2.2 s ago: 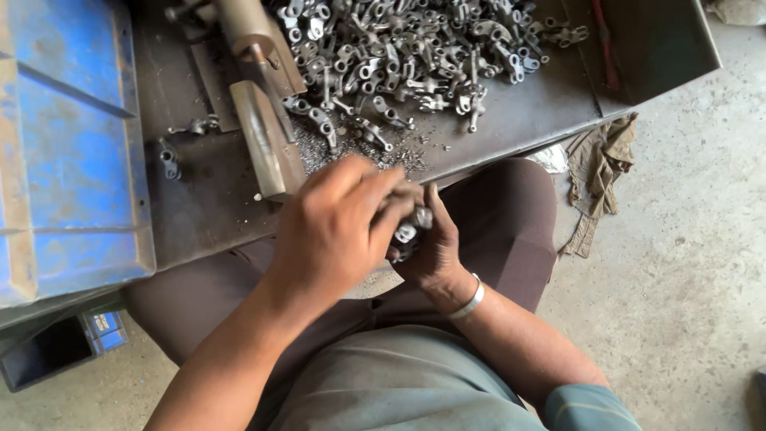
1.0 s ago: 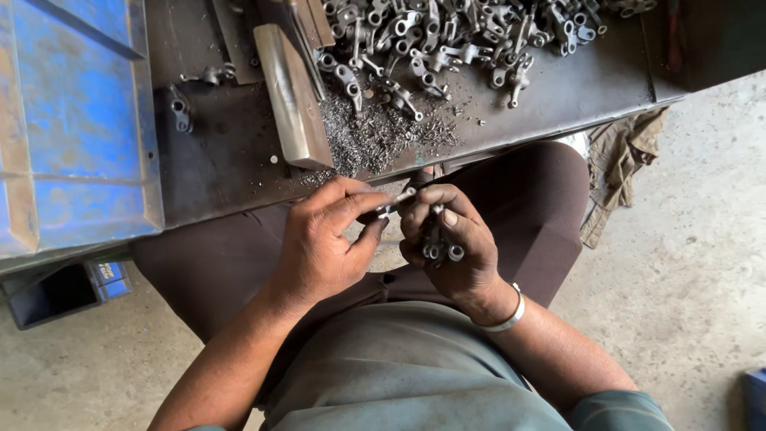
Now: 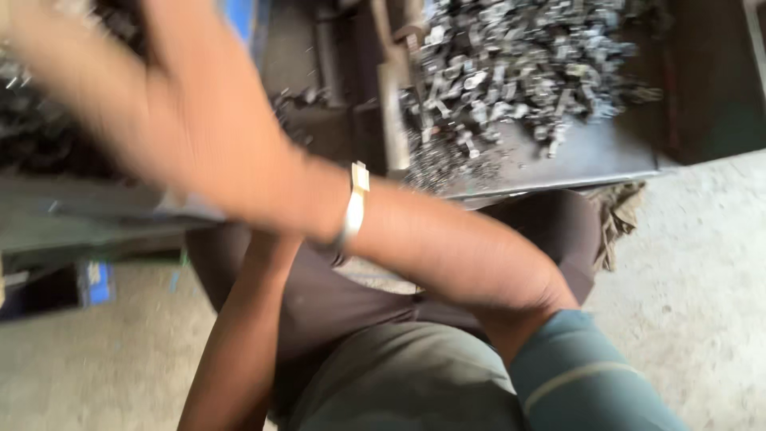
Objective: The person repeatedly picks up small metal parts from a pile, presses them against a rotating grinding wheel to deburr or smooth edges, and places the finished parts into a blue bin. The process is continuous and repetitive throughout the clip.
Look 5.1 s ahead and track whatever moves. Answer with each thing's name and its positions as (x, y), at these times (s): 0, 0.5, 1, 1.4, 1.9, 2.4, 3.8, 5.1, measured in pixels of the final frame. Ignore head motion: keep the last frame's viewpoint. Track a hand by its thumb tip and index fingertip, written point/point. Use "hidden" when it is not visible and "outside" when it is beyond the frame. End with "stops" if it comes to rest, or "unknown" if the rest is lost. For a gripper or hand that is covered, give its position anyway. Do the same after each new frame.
metal rocker arm: (306, 153) (297, 131) stops
metal rocker arm: (467, 144) (467, 145) (437, 197) (431, 208) (433, 192) (425, 135) (362, 193) (335, 234)
metal rocker arm: (555, 135) (555, 135) (555, 135) (555, 135) (555, 135) (555, 135) (565, 152) (379, 200)
left hand: (279, 126)/(253, 125) (388, 216)/(384, 207) (440, 200)/(429, 170) (411, 188)/(416, 180) (420, 198)/(417, 175) (412, 139)/(412, 120) (379, 178)/(379, 169) (371, 212)/(357, 194)
right hand: (90, 81)/(69, 19) (454, 143)/(463, 124) (455, 189)/(433, 165) (446, 198)/(426, 172) (447, 197)/(445, 150) (456, 117)/(427, 142) (545, 147)/(574, 130) (460, 205)/(479, 169)

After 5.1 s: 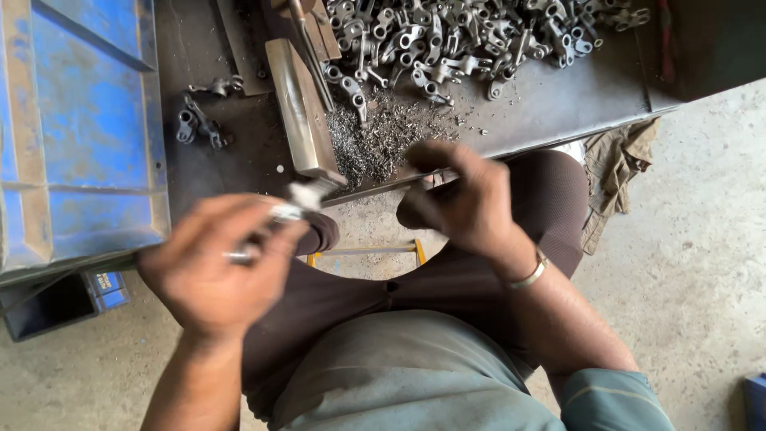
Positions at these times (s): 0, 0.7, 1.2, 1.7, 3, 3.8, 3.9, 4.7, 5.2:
metal rocker arm: (249, 249) (205, 92) stops
metal rocker arm: (306, 198) (213, 69) stops
metal rocker arm: (431, 91) (393, 185) (366, 211) (266, 167) (242, 138) stops
metal rocker arm: (356, 97) (356, 97) (356, 97) (356, 97) (347, 216) (377, 158) (351, 124) (328, 79) (263, 185)
left hand: (295, 214)/(269, 200) (342, 218)/(349, 181) (360, 227)/(347, 187) (260, 183)/(234, 182) (344, 233)/(341, 207) (348, 186)/(318, 153) (339, 152)/(316, 119) (313, 90)/(294, 71) (255, 175)/(247, 170)
right hand: (411, 185)/(423, 143) (403, 184)/(421, 188) (381, 217)/(406, 201) (374, 123)/(389, 85) (367, 207)/(356, 172) (385, 126)/(381, 161) (381, 87)/(372, 131) (346, 50)/(332, 77) (488, 72)/(519, 50)

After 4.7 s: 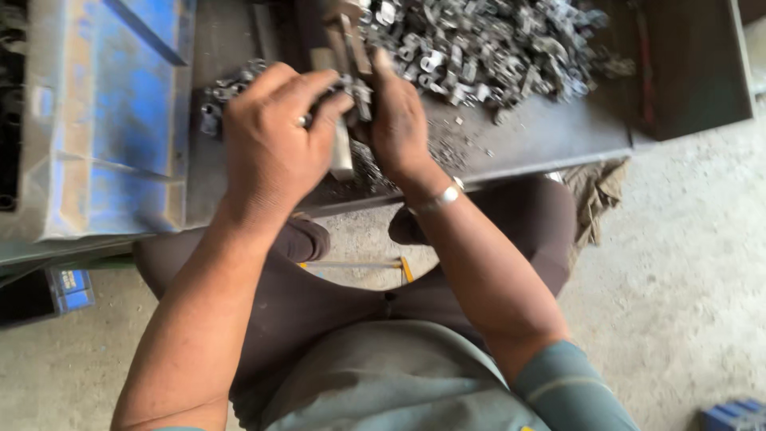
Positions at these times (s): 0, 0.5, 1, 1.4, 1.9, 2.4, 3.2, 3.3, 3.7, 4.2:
metal rocker arm: (353, 93) (298, 184) hidden hidden hidden hidden hidden hidden hidden hidden
metal rocker arm: hidden (524, 113) (398, 143) (366, 115) (359, 106) (352, 92) (252, 205) (272, 220) (346, 189) (326, 196)
metal rocker arm: hidden hidden hidden hidden hidden hidden (514, 102) (496, 121) (420, 172) (376, 180)
left hand: (344, 102)/(330, 82) (288, 174)/(281, 168) (373, 177)/(353, 137) (357, 124)/(339, 102) (356, 113)/(335, 90) (351, 94)/(338, 73) (281, 214)/(288, 189) (302, 233)/(308, 212) (386, 181)/(377, 148) (364, 190)/(357, 164)
right hand: (376, 69)/(355, 92) (495, 102)/(525, 86) (424, 142)/(436, 100) (406, 94)/(381, 112) (391, 57)/(372, 114) (379, 33)/(354, 89) (519, 110)/(525, 92) (504, 131)/(508, 104) (427, 184)/(429, 120) (388, 182)/(415, 151)

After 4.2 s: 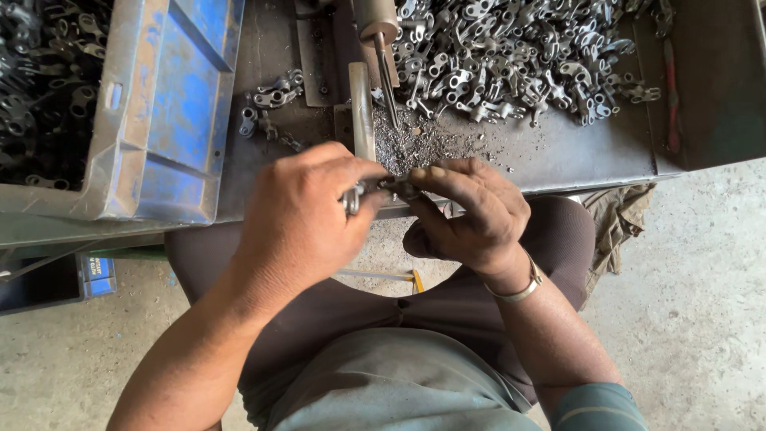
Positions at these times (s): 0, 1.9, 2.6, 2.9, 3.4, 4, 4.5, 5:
metal rocker arm: hidden (572, 116) (400, 192) (393, 211) (380, 145) (386, 122) (378, 105) (323, 200)
left hand: (387, 196)/(382, 171) (267, 155)/(253, 139) (366, 204)/(369, 176) (405, 202)/(415, 177) (378, 160)/(369, 129) (375, 129)/(364, 104) (374, 109)/(365, 94) (308, 209)/(300, 195)
right hand: (410, 190)/(437, 162) (564, 116)/(580, 98) (447, 223)/(455, 196) (422, 218)/(408, 200) (410, 118)/(393, 157) (421, 85)/(403, 141) (409, 63)/(375, 105) (574, 85)/(625, 62)

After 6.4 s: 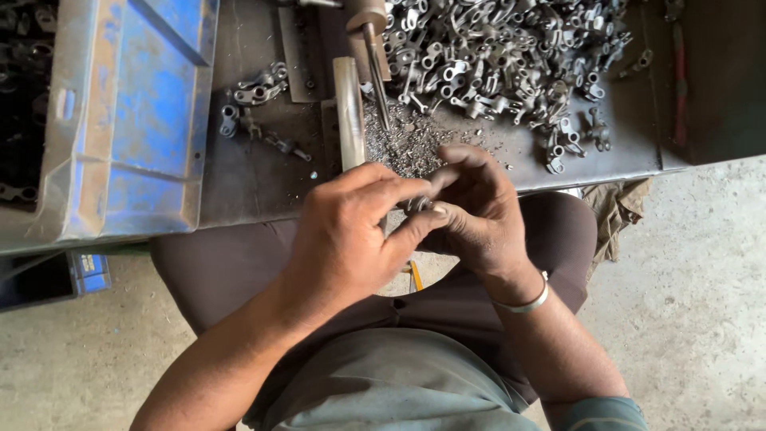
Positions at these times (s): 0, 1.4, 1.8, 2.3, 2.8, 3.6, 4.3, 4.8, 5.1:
metal rocker arm: (420, 206) (372, 108) (313, 209) hidden hidden hidden hidden hidden hidden
metal rocker arm: hidden hidden (559, 165) (430, 156) (387, 139) (376, 98) (295, 184) hidden hidden
metal rocker arm: hidden hidden hidden hidden hidden hidden (537, 142) (388, 141) (382, 128)
left hand: (443, 214)/(433, 180) (368, 108)/(357, 96) (286, 194)/(286, 186) (400, 199)/(381, 161) (375, 161)/(370, 132) (367, 103)/(355, 83) (338, 193)/(328, 175) (378, 146)/(366, 120) (376, 135)/(353, 114)
right hand: (440, 208)/(446, 150) (395, 70)/(364, 113) (539, 151)/(562, 145) (429, 161)/(445, 122) (401, 131)/(413, 123) (406, 66)/(374, 114) (509, 157)/(542, 126) (415, 111)/(396, 143) (424, 91)/(400, 145)

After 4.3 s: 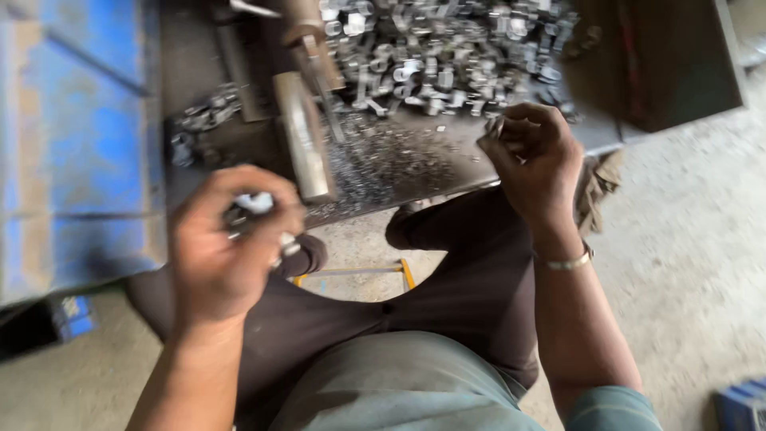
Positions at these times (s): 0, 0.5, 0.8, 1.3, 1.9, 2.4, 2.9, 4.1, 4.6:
metal rocker arm: (496, 129) (342, 149) (336, 137) (329, 117) (323, 125) (185, 200) hidden hidden hidden
metal rocker arm: (556, 107) (556, 107) (556, 107) (556, 107) (556, 107) (560, 106) (344, 165) (324, 112) (335, 198)
left hand: (296, 209)/(283, 193) (331, 157)/(315, 132) (328, 145)/(302, 127) (331, 124)/(310, 100) (320, 135)/(310, 121) (149, 205)/(172, 187) (329, 184)/(305, 165) (316, 122)/(298, 98) (311, 193)/(293, 169)
right hand: (471, 148)/(498, 114) (366, 116)/(354, 150) (374, 94)/(359, 150) (365, 68)/(344, 121) (343, 88)/(344, 146) (547, 105)/(564, 91) (380, 168)/(391, 101) (356, 69)/(332, 120) (382, 139)/(366, 168)

